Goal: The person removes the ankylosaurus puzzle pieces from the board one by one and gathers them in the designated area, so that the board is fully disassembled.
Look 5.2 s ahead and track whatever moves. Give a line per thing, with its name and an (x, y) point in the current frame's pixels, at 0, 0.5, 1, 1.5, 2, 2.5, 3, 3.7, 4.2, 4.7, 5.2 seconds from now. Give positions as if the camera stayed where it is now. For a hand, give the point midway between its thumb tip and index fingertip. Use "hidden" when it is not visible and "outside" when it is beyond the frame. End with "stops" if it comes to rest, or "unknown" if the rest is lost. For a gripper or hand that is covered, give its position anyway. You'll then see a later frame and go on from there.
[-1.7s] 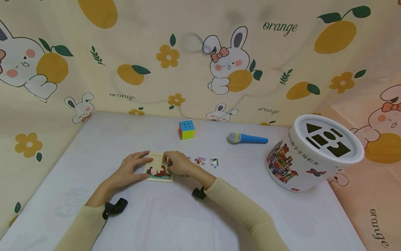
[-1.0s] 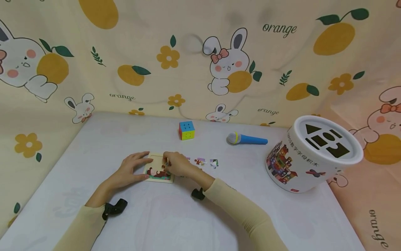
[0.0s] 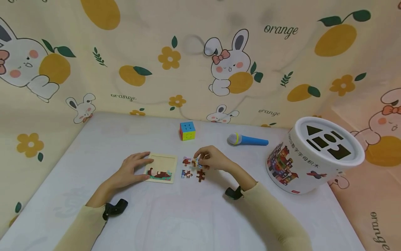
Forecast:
brown and blue edge puzzle piece: (197, 165) (210, 174) (216, 177) stops
teal and brown tail corner puzzle piece: (150, 173) (150, 173) (150, 173) (150, 173) (150, 173) (150, 173) (150, 173) (150, 172) (154, 171) (181, 176) (187, 186)
right hand: (200, 160) (213, 170) (218, 173) (218, 171) (188, 167) (157, 170) (156, 172) (156, 170) (161, 168) (185, 172) (191, 181)

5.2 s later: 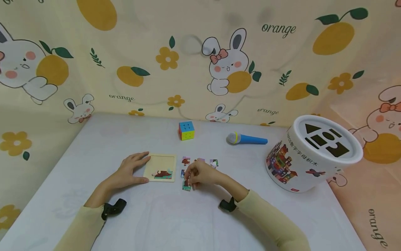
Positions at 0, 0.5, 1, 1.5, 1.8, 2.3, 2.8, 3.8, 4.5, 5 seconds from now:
brown and teal edge puzzle piece: (159, 174) (159, 174) (159, 174) (159, 174) (159, 174) (159, 174) (159, 175) (160, 173) (182, 178) (199, 189)
right hand: (191, 181) (189, 184) (189, 185) (188, 181) (183, 166) (166, 174) (164, 174) (165, 171) (187, 172) (200, 183)

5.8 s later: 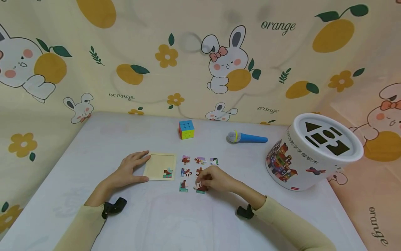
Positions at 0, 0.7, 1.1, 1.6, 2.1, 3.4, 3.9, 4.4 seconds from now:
teal and brown corner puzzle piece: (168, 173) (168, 173) (168, 173) (168, 173) (167, 173) (186, 170) (215, 187) (217, 188)
right hand: (203, 183) (195, 176) (176, 172) (171, 171) (170, 169) (190, 166) (218, 181) (221, 184)

